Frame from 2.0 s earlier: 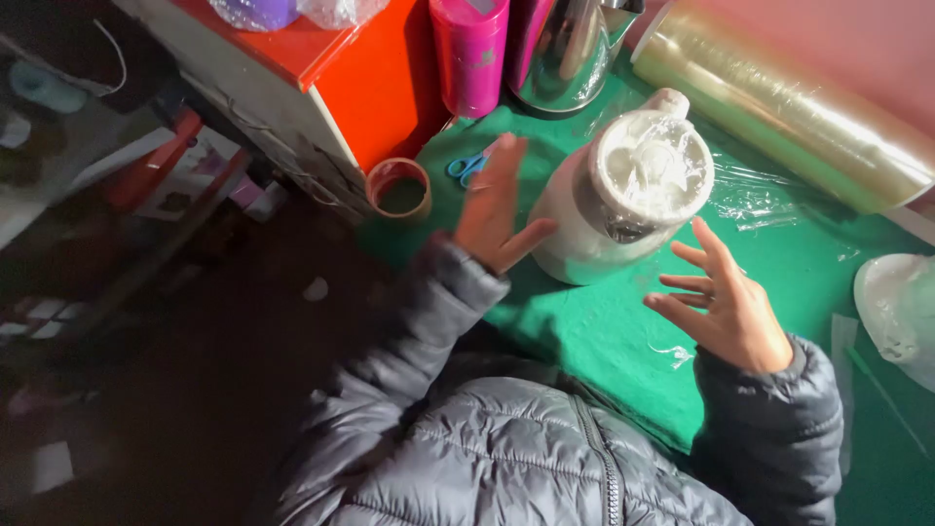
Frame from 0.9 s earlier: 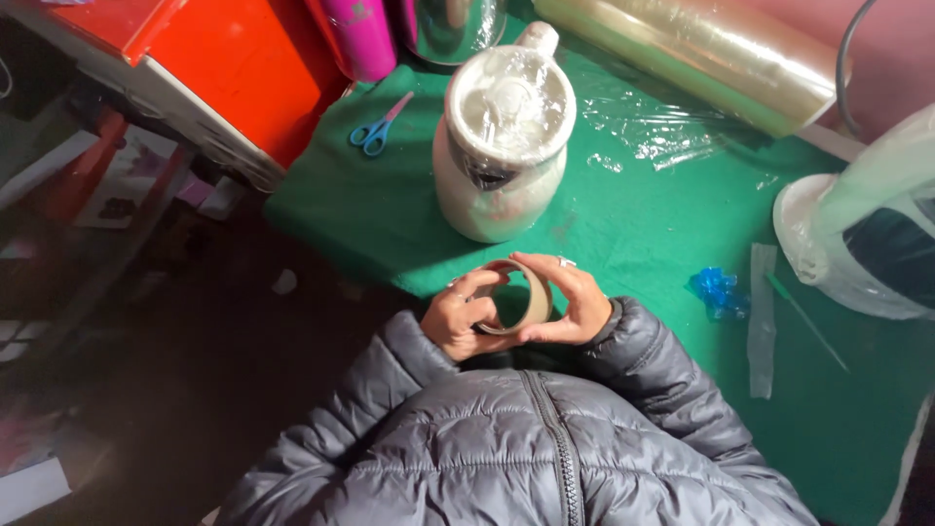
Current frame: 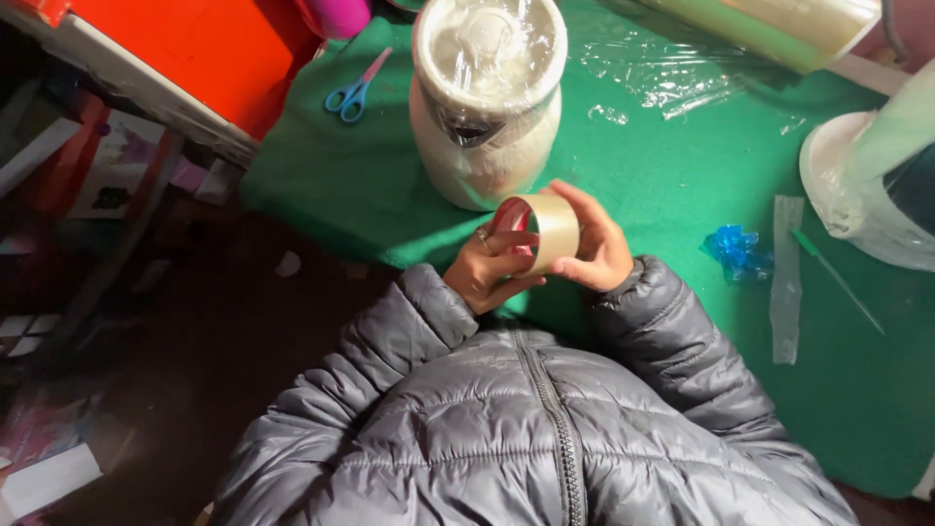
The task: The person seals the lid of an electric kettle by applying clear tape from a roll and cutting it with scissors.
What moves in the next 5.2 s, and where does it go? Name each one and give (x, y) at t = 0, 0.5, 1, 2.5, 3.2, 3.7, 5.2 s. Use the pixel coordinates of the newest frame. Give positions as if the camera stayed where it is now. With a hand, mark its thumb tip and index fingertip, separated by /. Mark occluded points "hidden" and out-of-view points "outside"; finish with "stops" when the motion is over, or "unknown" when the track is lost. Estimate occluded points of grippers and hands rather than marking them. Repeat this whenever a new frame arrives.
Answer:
roll of clear packing tape: (536, 234) (529, 236) (528, 243) (522, 248) (491, 249) (488, 250) (499, 239)
left hand: (537, 282)/(526, 265) (539, 287)/(493, 220) (536, 285)/(504, 215) (526, 290)/(508, 224) (519, 283)/(483, 229) (520, 280)/(492, 232) (511, 269)/(483, 212)
right hand: (555, 267)/(567, 180) (529, 291)/(550, 195) (537, 291)/(535, 198) (539, 296)/(525, 208) (521, 275)/(528, 263) (524, 274)/(528, 258) (530, 264)/(531, 253)

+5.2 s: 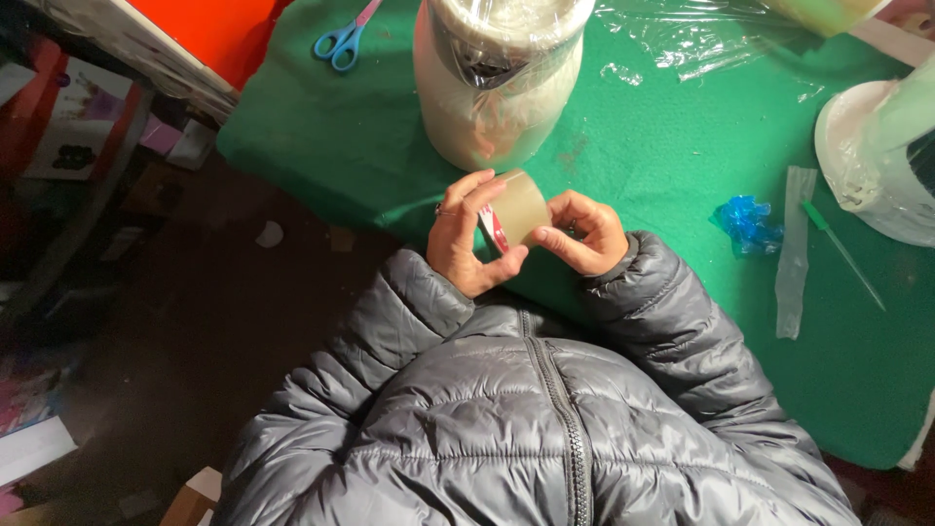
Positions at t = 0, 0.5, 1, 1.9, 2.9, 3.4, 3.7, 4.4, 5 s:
roll of clear packing tape: (514, 212) (516, 215) (516, 226) (517, 237) (530, 224) (522, 226) (525, 228) (512, 228) (492, 239)
left hand: (522, 244)/(495, 181) (517, 241)/(499, 193) (508, 247)/(502, 190) (504, 272)/(521, 211) (546, 281)/(511, 181) (522, 271)/(512, 191) (522, 273)/(521, 199) (496, 228)/(496, 215) (471, 229)/(497, 207)
right hand: (540, 238)/(542, 226) (540, 244)/(536, 221) (547, 239)/(541, 225) (540, 252)/(538, 247) (568, 221)/(557, 221) (554, 240)/(555, 232) (555, 237)/(563, 242) (559, 242)/(557, 255) (522, 275)/(523, 230)

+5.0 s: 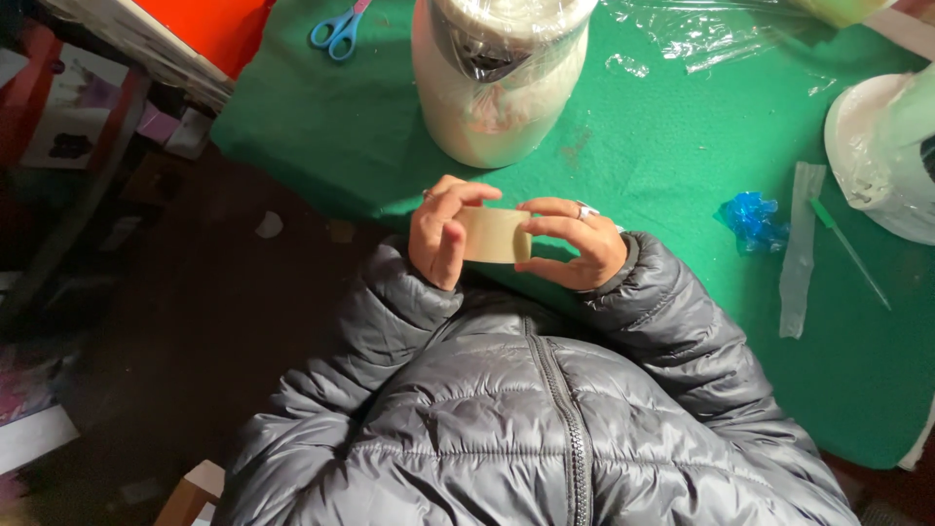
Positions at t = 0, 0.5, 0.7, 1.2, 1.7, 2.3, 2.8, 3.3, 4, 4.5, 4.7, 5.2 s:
left hand: (471, 226)/(498, 203) (467, 239)/(483, 207) (471, 239)/(481, 207) (474, 235)/(481, 207) (503, 259)/(501, 218) (515, 261)/(506, 219) (510, 258)/(502, 215) (512, 258)/(503, 218) (523, 269)/(509, 220) (515, 253)/(501, 215) stops
right hand: (523, 271)/(525, 226) (517, 262)/(530, 245) (518, 263)/(528, 242) (515, 269)/(543, 247) (514, 277)/(533, 270) (521, 273)/(535, 269) (523, 270)/(541, 266) (519, 277)/(545, 265) (524, 275)/(545, 259) (524, 273)/(556, 260) (521, 271)/(552, 246) (524, 278)/(547, 239)

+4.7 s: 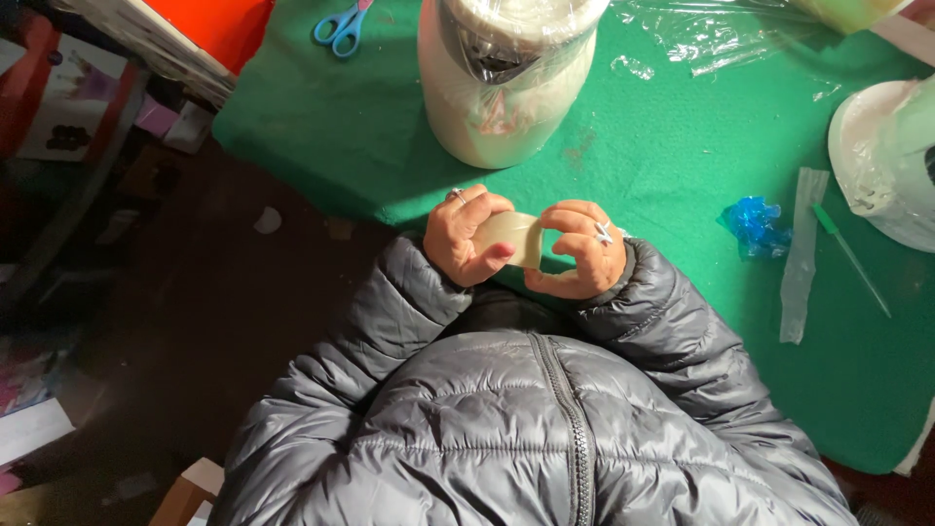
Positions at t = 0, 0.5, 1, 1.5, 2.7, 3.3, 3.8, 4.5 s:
roll of clear packing tape: (508, 238) (512, 241) (514, 247) (527, 262) (519, 252) (511, 239) (526, 202) (526, 203)
left hand: (518, 250)/(507, 211) (522, 255)/(511, 217) (518, 257)/(509, 217) (546, 288)/(528, 234) (534, 276)/(517, 227) (509, 245)/(505, 212) (518, 229)/(514, 206) (516, 222)/(514, 212)
right hand: (525, 268)/(557, 244) (528, 276)/(552, 237) (560, 231)/(542, 231) (563, 246)/(550, 251) (568, 245)/(547, 251) (561, 241)/(536, 233) (542, 247)/(543, 227) (527, 252)/(532, 214)

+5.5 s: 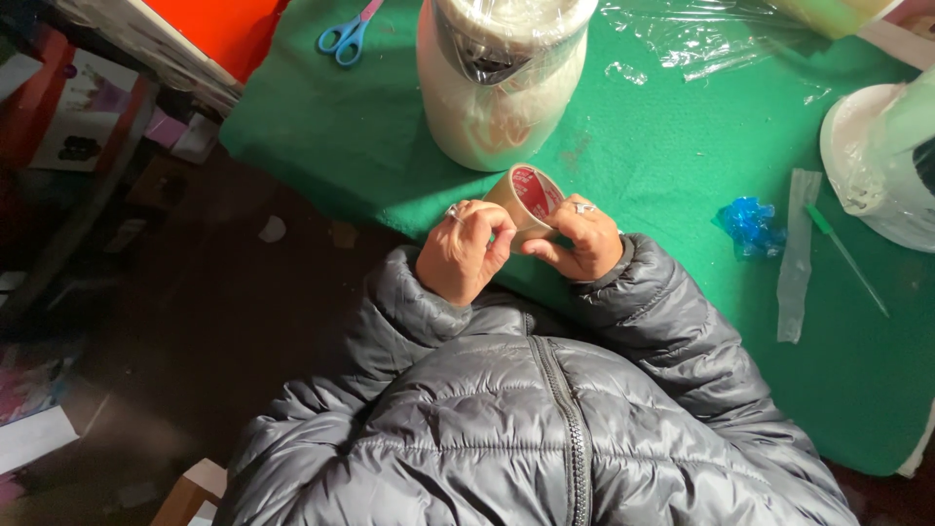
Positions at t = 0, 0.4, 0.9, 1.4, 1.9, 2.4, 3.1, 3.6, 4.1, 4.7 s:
roll of clear packing tape: (526, 202) (529, 207) (529, 209) (535, 205) (531, 230) (536, 233) (468, 232) (344, 234) (268, 259) (304, 248)
blue-handled scissors: (352, 29) (352, 29) (352, 29) (352, 29) (352, 29) (352, 29) (352, 29) (352, 29) (352, 29) (407, 157)
left hand: (510, 233)/(503, 224) (506, 233)/(499, 224) (497, 223)/(485, 199) (505, 239)/(486, 221) (496, 239)/(475, 209) (480, 232)/(460, 188) (444, 231)/(427, 191) (323, 212)/(290, 173) (239, 231)/(203, 198) (281, 221)/(258, 191)
right hand: (524, 251)/(553, 235) (527, 256)/(553, 232) (520, 258)/(539, 233) (523, 252)/(539, 228) (535, 263)/(546, 227) (557, 233)/(561, 222) (572, 228)/(569, 203) (516, 243)/(514, 218) (310, 152)/(296, 66) (406, 224)/(393, 181)

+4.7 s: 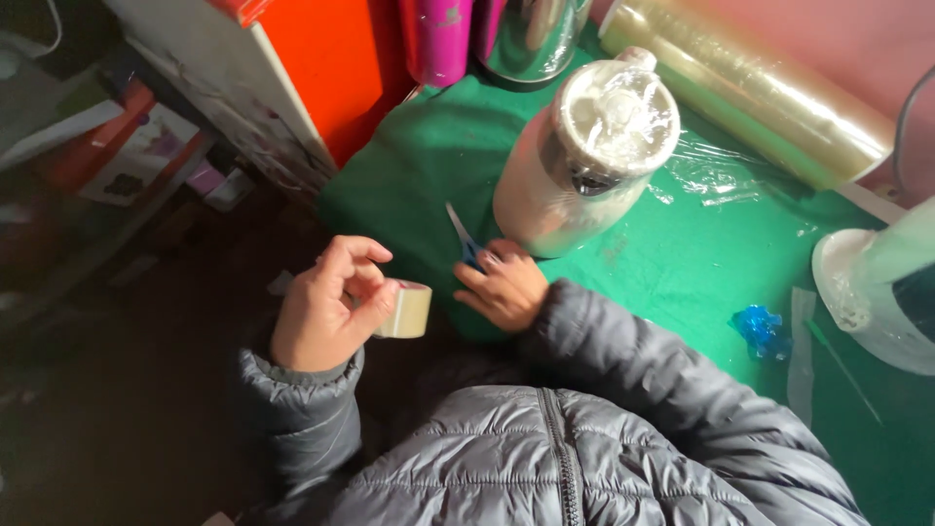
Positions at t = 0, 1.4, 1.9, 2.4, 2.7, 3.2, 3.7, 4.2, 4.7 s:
roll of clear packing tape: (403, 308) (630, 336) (634, 280) (639, 294) (639, 300) stops
blue-handled scissors: (467, 243) (666, 360) (658, 356) (612, 361) (613, 353) stops
left hand: (390, 282)/(377, 255) (602, 295)/(599, 272) (589, 289)/(576, 268) (591, 296)/(579, 269) (594, 300)/(582, 274) (595, 302)/(583, 276) (596, 300)/(583, 274) (592, 298)/(578, 272) (594, 304)/(582, 279)
right hand: (461, 299)/(458, 261) (650, 385)/(649, 363) (667, 375)/(651, 340) (625, 404)/(598, 388) (625, 386)/(596, 377) (607, 383)/(604, 385) (626, 391)/(599, 381) (614, 385)/(601, 381) (630, 381)/(595, 376)

